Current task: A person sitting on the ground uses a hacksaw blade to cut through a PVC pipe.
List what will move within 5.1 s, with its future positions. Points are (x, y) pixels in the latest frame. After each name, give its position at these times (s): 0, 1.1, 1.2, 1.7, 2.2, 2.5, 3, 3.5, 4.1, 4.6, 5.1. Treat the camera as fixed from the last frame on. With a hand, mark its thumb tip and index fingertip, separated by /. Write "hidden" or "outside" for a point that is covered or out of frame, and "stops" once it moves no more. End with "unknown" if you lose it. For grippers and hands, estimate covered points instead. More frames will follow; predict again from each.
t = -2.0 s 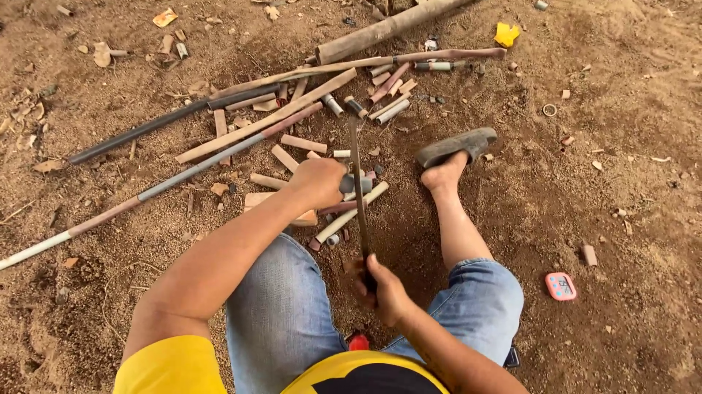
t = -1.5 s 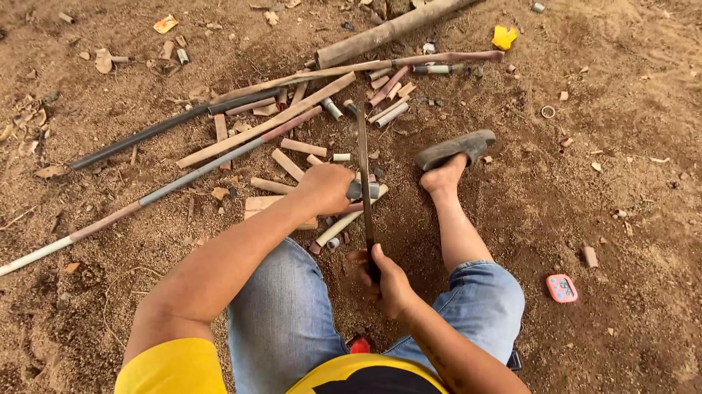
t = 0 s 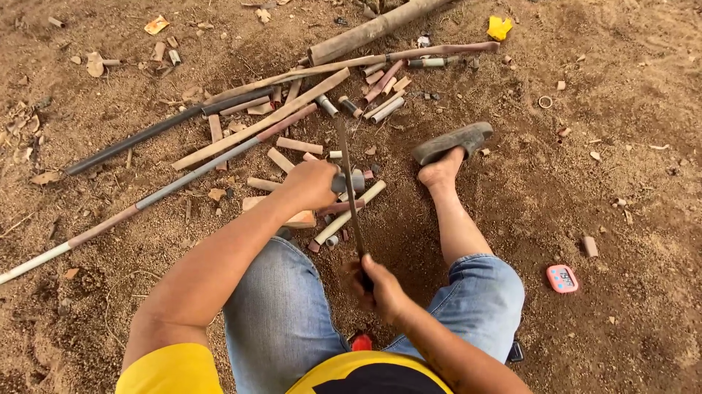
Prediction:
saw blade with black handle: (352, 205) (353, 200) (350, 204) (352, 194) (357, 191) (357, 196) (362, 188) (356, 198) (351, 207) (355, 190) (359, 195)
left hand: (326, 195)/(327, 191) (330, 187)/(330, 180) (326, 187)/(327, 180) (326, 193)/(331, 182) (331, 197)/(338, 191) (332, 198)/(339, 190) (339, 196)/(341, 187) (333, 188)/(336, 177) (323, 195)/(325, 191) (333, 199)/(335, 190) (327, 196)/(332, 193)
right hand: (365, 254)/(342, 272) (370, 250)/(345, 265) (367, 255)/(344, 269) (369, 241)/(345, 259) (373, 237)/(349, 253) (371, 244)/(346, 262) (375, 238)/(349, 256) (369, 248)/(343, 265) (367, 258)/(344, 280) (373, 242)/(348, 257) (377, 243)/(351, 260)

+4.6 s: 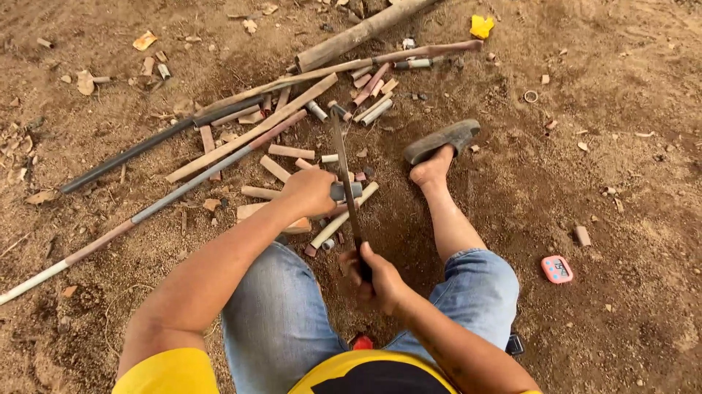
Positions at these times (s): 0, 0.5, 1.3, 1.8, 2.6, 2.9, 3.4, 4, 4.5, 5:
gray PVC pipe with elbow: (337, 192) (338, 188) (335, 180) (322, 167) (320, 168) (315, 173) (301, 169) (319, 189) (340, 192) (346, 186)
saw blade with black handle: (348, 192) (352, 196) (349, 199) (340, 207) (349, 191) (337, 208) (333, 167) (339, 203) (353, 196) (358, 191)
left hand: (327, 201)/(329, 193) (321, 198)/(325, 196) (324, 192)/(324, 184) (312, 179)/(312, 168) (322, 179)/(317, 164) (313, 188)/(301, 182) (305, 185)/(299, 170) (318, 198)/(309, 195) (330, 203)/(331, 192) (333, 196)/(336, 190)
right hand: (368, 243)/(344, 258) (371, 243)/(346, 261) (367, 249)/(342, 267) (360, 256)/(336, 273) (375, 266)/(363, 265) (360, 269)/(351, 259) (361, 249)/(347, 242) (364, 245)/(347, 265) (377, 243)/(355, 261) (384, 243)/(363, 259)

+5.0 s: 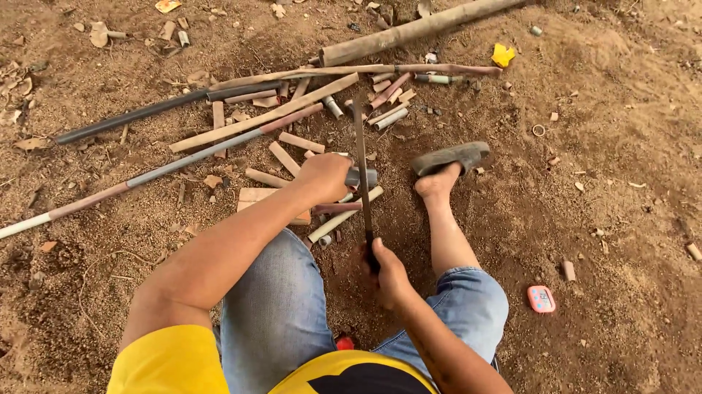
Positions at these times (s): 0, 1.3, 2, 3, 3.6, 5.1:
gray PVC pipe with elbow: (352, 177) (347, 170) (341, 164) (348, 179) (342, 177) (347, 171)
saw blade with black handle: (363, 184) (360, 191) (355, 203) (358, 205) (354, 215) (366, 189)
left hand: (338, 185)/(341, 180) (332, 181)/(335, 171) (330, 177)/(332, 164) (333, 192)/(337, 188) (329, 189)/(329, 186) (340, 182)/(341, 169)
right hand: (381, 239)/(357, 252) (375, 245)/(349, 258) (369, 255)/(350, 268) (371, 260)/(352, 274) (368, 269)/(343, 285) (381, 252)/(353, 265)

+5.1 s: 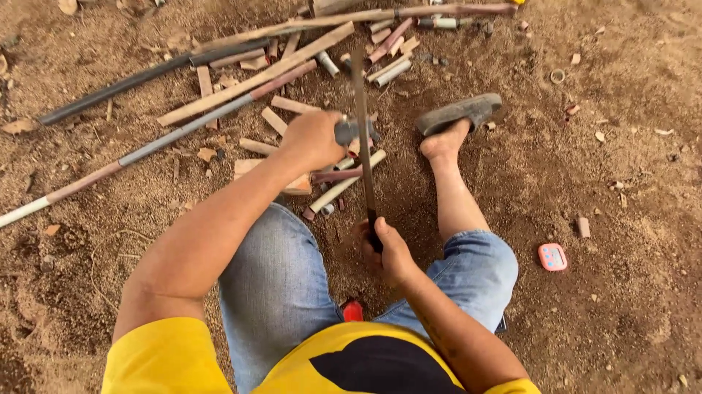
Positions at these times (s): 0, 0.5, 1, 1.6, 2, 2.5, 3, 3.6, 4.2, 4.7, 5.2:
gray PVC pipe with elbow: (343, 132) (326, 125) (330, 132) (395, 215) (403, 238) (441, 244) (453, 210) (420, 246) (409, 219) (376, 188) (336, 134)
saw blade with black handle: (364, 151) (364, 173) (357, 165) (497, 151) (505, 152) (554, 178) (570, 166) (547, 176) (509, 142) (459, 148) (381, 168)
left hand: (337, 145)/(337, 130) (327, 146)/(329, 128) (328, 151)/(324, 140) (400, 223)/(400, 194) (398, 217)/(417, 219) (386, 216)/(417, 170) (390, 216)/(394, 209) (399, 203)/(392, 207) (386, 183)/(398, 182) (376, 199)/(388, 175) (335, 160)/(339, 133)
right hand: (382, 217)/(354, 231) (387, 251)/(378, 240) (391, 252)/(390, 217) (436, 245)/(463, 197) (419, 262)/(429, 226) (497, 244)/(475, 225) (526, 212)/(503, 189) (480, 228)/(452, 213) (463, 208)/(443, 197) (435, 210)/(422, 188) (407, 260)/(389, 247)

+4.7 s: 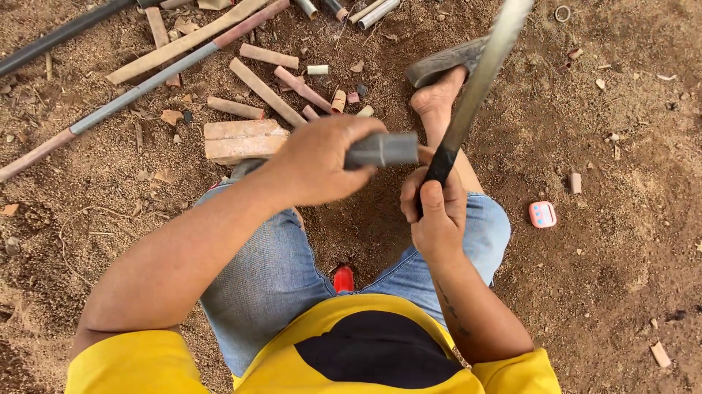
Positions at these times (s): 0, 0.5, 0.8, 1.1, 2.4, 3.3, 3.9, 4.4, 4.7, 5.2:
gray PVC pipe with elbow: (364, 151) (315, 78) (309, 68) (329, 97) (310, 111) (333, 111) (315, 89) (320, 88) (317, 89) (308, 107)
saw blade with black handle: (469, 104) (371, 120) (348, 130) (357, 148) (328, 112) (346, 92) (338, 118) (342, 119) (340, 115) (329, 136)
left hand: (364, 166)/(379, 134) (315, 112)/(319, 77) (309, 101)/(311, 82) (355, 129)/(322, 111) (309, 132)/(295, 112) (327, 127)/(326, 106) (309, 112)/(310, 83) (317, 109)/(314, 84) (320, 114)/(311, 85) (306, 134)/(297, 112)
right hand: (434, 182)/(420, 153) (397, 228)/(377, 212) (385, 231)/(370, 213) (373, 216)/(355, 203) (358, 197)/(337, 191) (373, 194)/(344, 195) (364, 210)/(338, 211) (368, 210)/(341, 211) (366, 209)/(339, 210) (352, 210)/(334, 206)

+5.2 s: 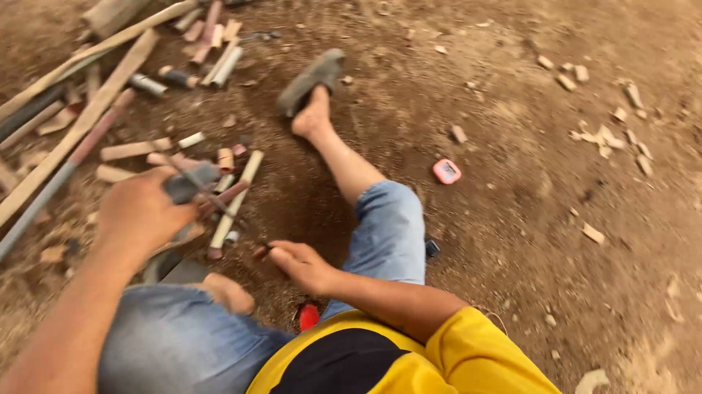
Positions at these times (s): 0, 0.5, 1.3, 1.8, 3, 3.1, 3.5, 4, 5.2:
gray PVC pipe with elbow: (180, 188) (140, 165) (165, 173) (177, 173) (176, 174) (176, 173) (197, 187) (194, 182) (185, 182)
saw blade with black handle: (217, 201) (178, 177) (203, 183) (205, 169) (216, 188) (218, 190) (209, 167) (202, 162) (246, 140)
left hand: (190, 212)/(174, 197) (162, 181)/(137, 169) (176, 192)/(162, 177) (180, 192)/(170, 172) (186, 192)/(173, 176) (189, 194)/(173, 178) (196, 205)/(190, 184) (193, 196)/(188, 181) (199, 198)/(189, 177)
right hand: (274, 253)/(258, 258) (263, 242)/(246, 248) (277, 246)/(259, 261) (279, 239)/(260, 256) (281, 251)/(265, 268) (281, 251)/(263, 268) (276, 231)/(259, 250) (268, 231)/(251, 250) (289, 233)/(273, 239)

